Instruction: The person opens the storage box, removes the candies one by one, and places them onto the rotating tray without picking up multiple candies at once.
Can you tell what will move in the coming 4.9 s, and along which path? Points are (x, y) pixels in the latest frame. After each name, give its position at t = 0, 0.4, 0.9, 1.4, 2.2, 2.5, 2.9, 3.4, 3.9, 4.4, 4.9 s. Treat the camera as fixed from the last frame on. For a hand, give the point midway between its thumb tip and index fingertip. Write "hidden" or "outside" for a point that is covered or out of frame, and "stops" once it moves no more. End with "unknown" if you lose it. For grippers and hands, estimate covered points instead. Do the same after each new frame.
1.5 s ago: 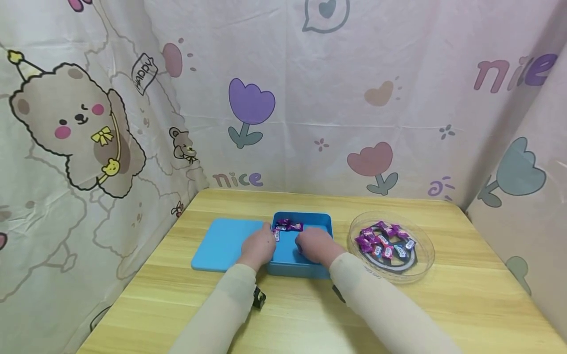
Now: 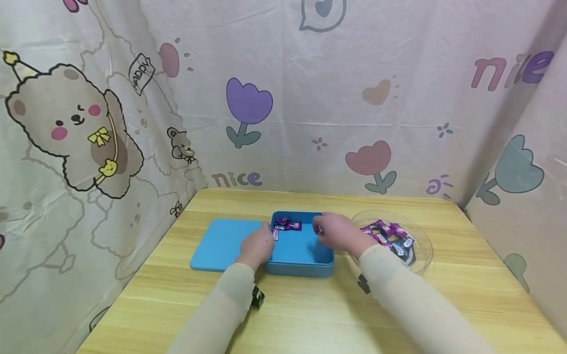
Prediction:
purple wrapped candy: (320, 231) (347, 230) hidden hidden hidden hidden hidden hidden hidden hidden hidden
right hand: (312, 238) (343, 233) (384, 238) (389, 242) (368, 229) (347, 220) (320, 215) (294, 218) (286, 228) stops

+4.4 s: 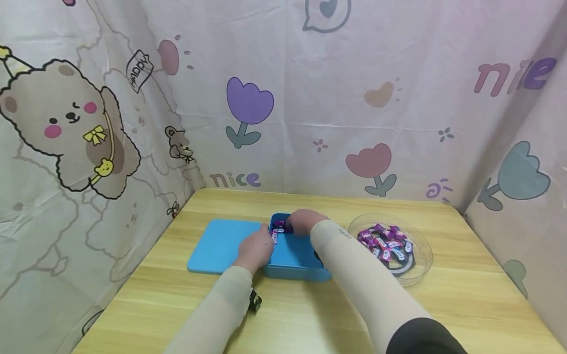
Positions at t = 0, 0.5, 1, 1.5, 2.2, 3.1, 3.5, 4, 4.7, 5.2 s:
purple wrapped candy: (291, 231) (290, 233) hidden hidden (303, 213) (357, 214) (366, 225) hidden hidden hidden
right hand: (286, 233) (285, 235) (285, 237) (284, 236) (296, 217) (354, 219) (365, 230) unknown

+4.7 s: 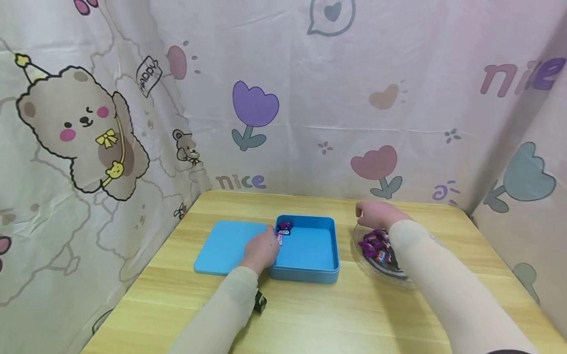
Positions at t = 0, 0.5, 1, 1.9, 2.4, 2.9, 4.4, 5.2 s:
purple wrapped candy: (285, 225) (285, 225) (285, 225) (285, 225) (283, 228) (284, 231) (313, 214) (360, 219)
right hand: (355, 222) (323, 217) (298, 217) (280, 227) (281, 232) (281, 234) (308, 217) (355, 224)

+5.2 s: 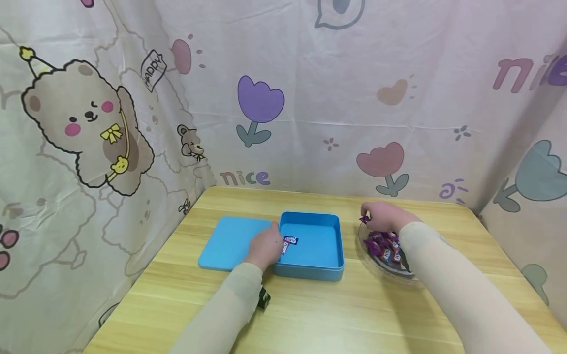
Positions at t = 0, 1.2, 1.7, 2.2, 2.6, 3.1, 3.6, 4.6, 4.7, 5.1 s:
right hand: (361, 223) (358, 223) (329, 216) (304, 218) (292, 226) (283, 238) (282, 242) (286, 242) (286, 242) (292, 235)

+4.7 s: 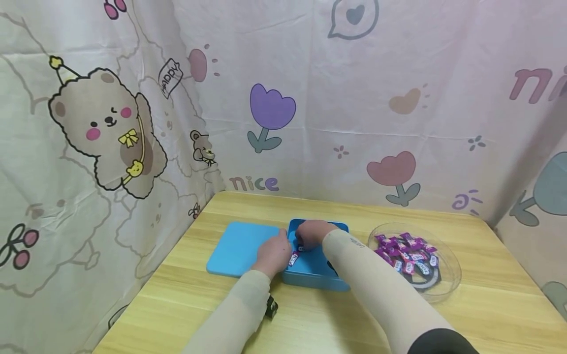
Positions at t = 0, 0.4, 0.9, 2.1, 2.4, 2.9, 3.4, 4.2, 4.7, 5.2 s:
purple candy with white label: (300, 248) (305, 240) (332, 225) (377, 246) stops
pink-purple candy with white label: (293, 259) (293, 259) (293, 259) (293, 259) (293, 259) (293, 259) (293, 259) (293, 259) (293, 258) (305, 242)
right hand: (295, 249) (301, 242) (331, 227) (379, 245) (370, 238) (345, 228) (311, 230) (286, 258) (288, 263) (299, 247)

